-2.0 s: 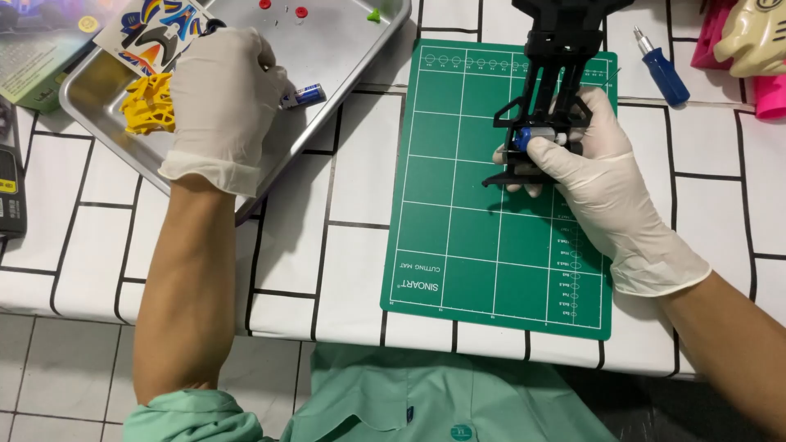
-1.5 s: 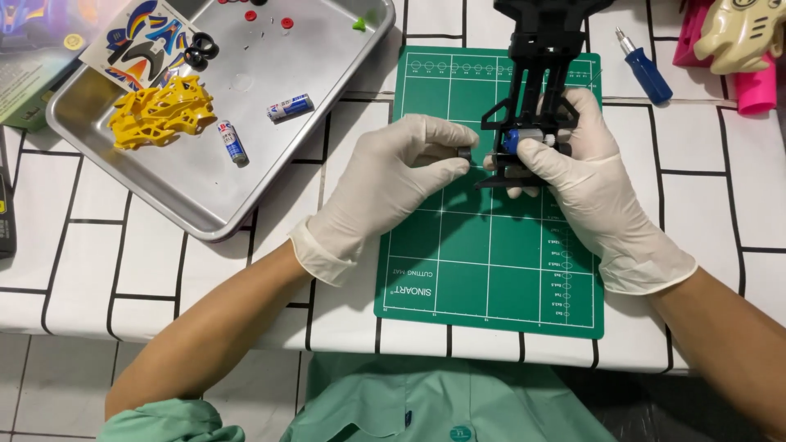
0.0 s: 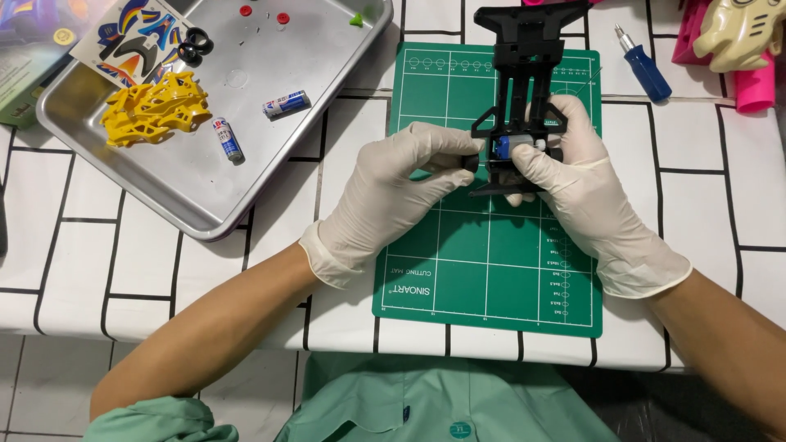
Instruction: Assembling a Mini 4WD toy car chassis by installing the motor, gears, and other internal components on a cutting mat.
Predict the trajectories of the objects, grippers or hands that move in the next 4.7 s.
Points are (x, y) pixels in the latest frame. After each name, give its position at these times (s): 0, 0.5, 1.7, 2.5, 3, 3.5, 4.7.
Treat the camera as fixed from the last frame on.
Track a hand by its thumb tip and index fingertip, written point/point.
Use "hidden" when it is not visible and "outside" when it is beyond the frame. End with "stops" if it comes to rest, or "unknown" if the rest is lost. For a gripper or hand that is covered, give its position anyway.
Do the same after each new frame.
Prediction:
left hand: (471, 179)/(475, 145) (470, 182)/(470, 151) (475, 185)/(470, 151) (472, 187)/(470, 152) (472, 188)/(464, 157) (474, 190)/(470, 157) (474, 174)/(470, 142)

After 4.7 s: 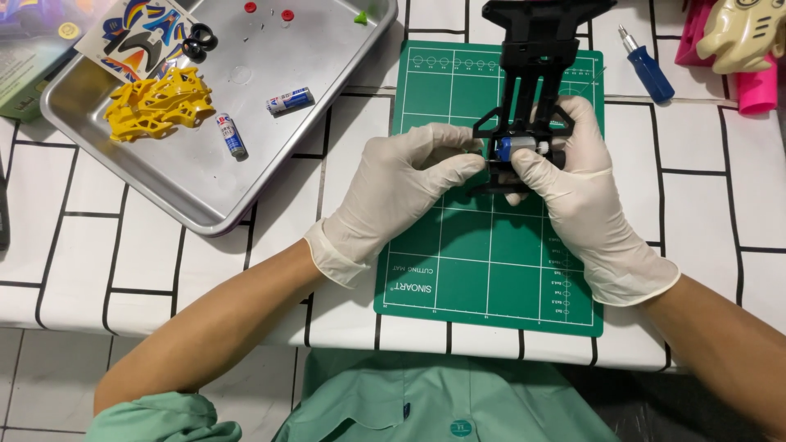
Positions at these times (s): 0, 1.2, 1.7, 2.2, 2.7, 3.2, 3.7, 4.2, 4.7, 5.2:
black toy car chassis with motor: (533, 91) (543, 89) (525, 102) (530, 97) (527, 94) (521, 102) (531, 91) (531, 95) (521, 102) (521, 103)
small black wheel hub: hidden (485, 159) (478, 176) (478, 169) (474, 162) (472, 167) (474, 162) (475, 162) (471, 167) (471, 167)
left hand: (478, 172)/(474, 140) (472, 173)/(469, 142) (466, 181)/(476, 161) (475, 180)/(471, 158) (469, 172)/(470, 148) (469, 179)/(466, 152) (475, 182)/(470, 149) (477, 184)/(467, 148) (474, 189)/(462, 155) (475, 190)/(465, 152)
right hand: (515, 150)/(537, 113) (524, 146)/(541, 109) (514, 160)/(529, 125) (515, 160)/(535, 121) (540, 143)/(523, 117) (502, 166)/(527, 117) (510, 156)/(531, 115) (511, 158)/(530, 113) (504, 162)/(522, 122) (504, 162)/(523, 122)

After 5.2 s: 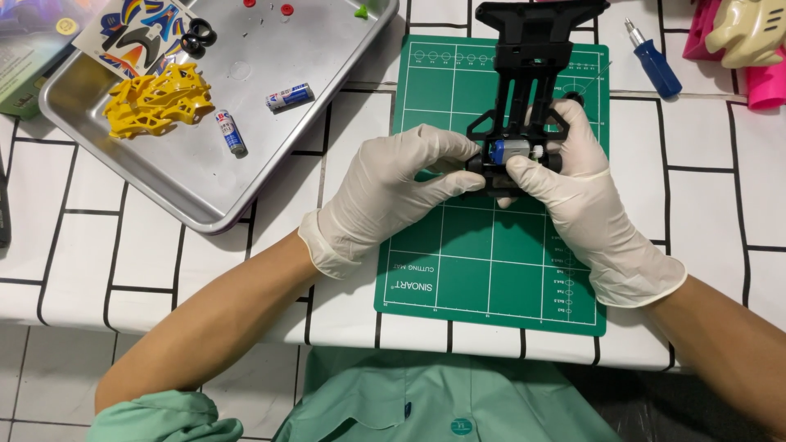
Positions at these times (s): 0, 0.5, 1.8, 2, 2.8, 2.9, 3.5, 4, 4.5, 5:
black toy car chassis with motor: (526, 98) (522, 99) (524, 101) (525, 100) (530, 109) (530, 109) (542, 85) (539, 91) (536, 97) (532, 99)
left hand: (478, 188)/(468, 149) (479, 188)/(467, 153) (476, 186)/(465, 155) (476, 184)/(463, 158) (476, 162)/(469, 181) (476, 159)/(467, 183) (484, 185)/(471, 136) (475, 179)/(467, 148) (474, 183)/(464, 152) (471, 181)/(462, 157)
right hand: (508, 159)/(527, 118) (505, 160)/(523, 124) (506, 162)/(527, 117) (508, 162)/(528, 115) (506, 171)/(538, 119) (505, 172)/(540, 120) (523, 150)/(539, 105) (517, 156)/(540, 106) (517, 161)/(542, 101) (511, 164)/(538, 103)

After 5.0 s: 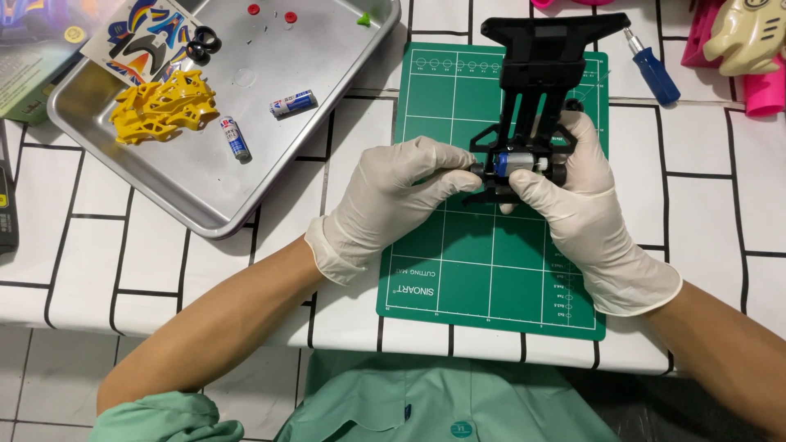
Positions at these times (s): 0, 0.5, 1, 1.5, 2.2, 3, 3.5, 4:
black toy car chassis with motor: (534, 108) (524, 121) (529, 104) (532, 105) (553, 89) (558, 89) (568, 84) (550, 94)
small black wheel hub: (476, 169) (475, 170) (475, 166) (481, 169) (495, 158) (502, 156) (506, 152) (498, 161)
black rubber tire: (208, 39) (208, 39) (208, 39) (208, 39) (204, 20) (264, 7) (489, 155) (491, 164)
left hand: (474, 188)/(465, 164) (467, 182)/(459, 181) (475, 184)/(465, 162) (483, 195)/(469, 158) (188, 26)/(208, 8) (262, 18)/(275, 13) (485, 173)/(491, 144) (483, 181)/(486, 150)
right hand: (513, 172)/(541, 111) (507, 181)/(538, 128) (513, 165)/(530, 125) (493, 179)/(532, 116) (512, 163)/(547, 100) (510, 164)/(554, 93) (512, 159)/(562, 78) (504, 173)/(548, 92)

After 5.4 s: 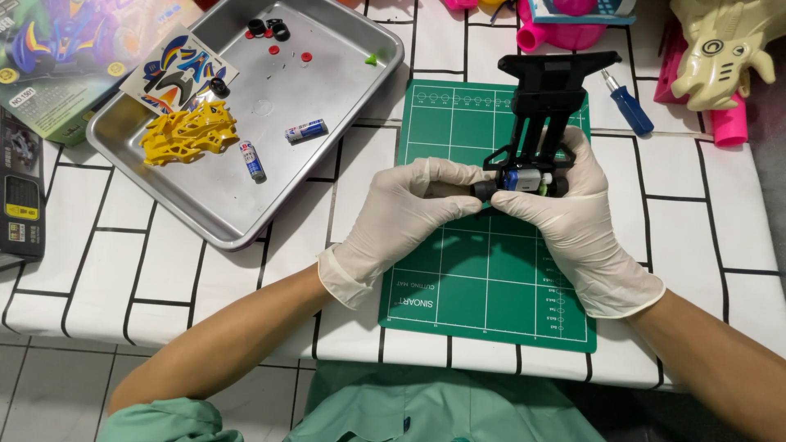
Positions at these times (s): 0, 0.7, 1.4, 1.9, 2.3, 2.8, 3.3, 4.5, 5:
black toy car chassis with motor: (540, 130) (537, 138) (536, 134) (541, 140) (535, 139) (535, 135) (527, 143) stops
left hand: (477, 208)/(475, 180) (473, 210)/(473, 181) (473, 209)/(471, 182) (473, 210)/(469, 185) (474, 207)/(474, 183) (473, 207)/(475, 179) (477, 218)/(472, 186) (477, 219)/(465, 184) (475, 219)/(464, 195)
right hand: (496, 198)/(540, 125) (491, 203)/(537, 149) (493, 200)/(536, 137) (491, 204)/(545, 151) (489, 201)/(535, 150) (492, 200)/(535, 141) (486, 206)/(526, 152) (490, 207)/(535, 147) (488, 206)/(532, 145)

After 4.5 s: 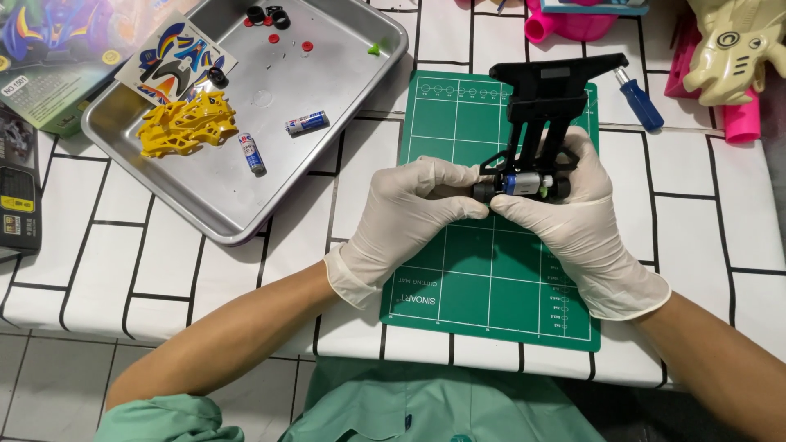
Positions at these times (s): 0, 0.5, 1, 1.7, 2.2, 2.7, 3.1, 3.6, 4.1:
left hand: (483, 217)/(470, 181) (480, 216)/(470, 192) (483, 216)/(471, 182) (482, 208)/(479, 181) (484, 208)/(479, 182) (482, 217)/(478, 186) (482, 215)/(476, 184) (483, 203)/(475, 164) (483, 207)/(469, 176)
right hand: (495, 204)/(543, 142) (493, 203)/(540, 141) (491, 199)/(542, 151) (495, 196)/(541, 124) (496, 198)/(543, 125) (488, 199)/(525, 136) (489, 198)/(537, 130) (500, 191)/(540, 139) (494, 200)/(537, 147)

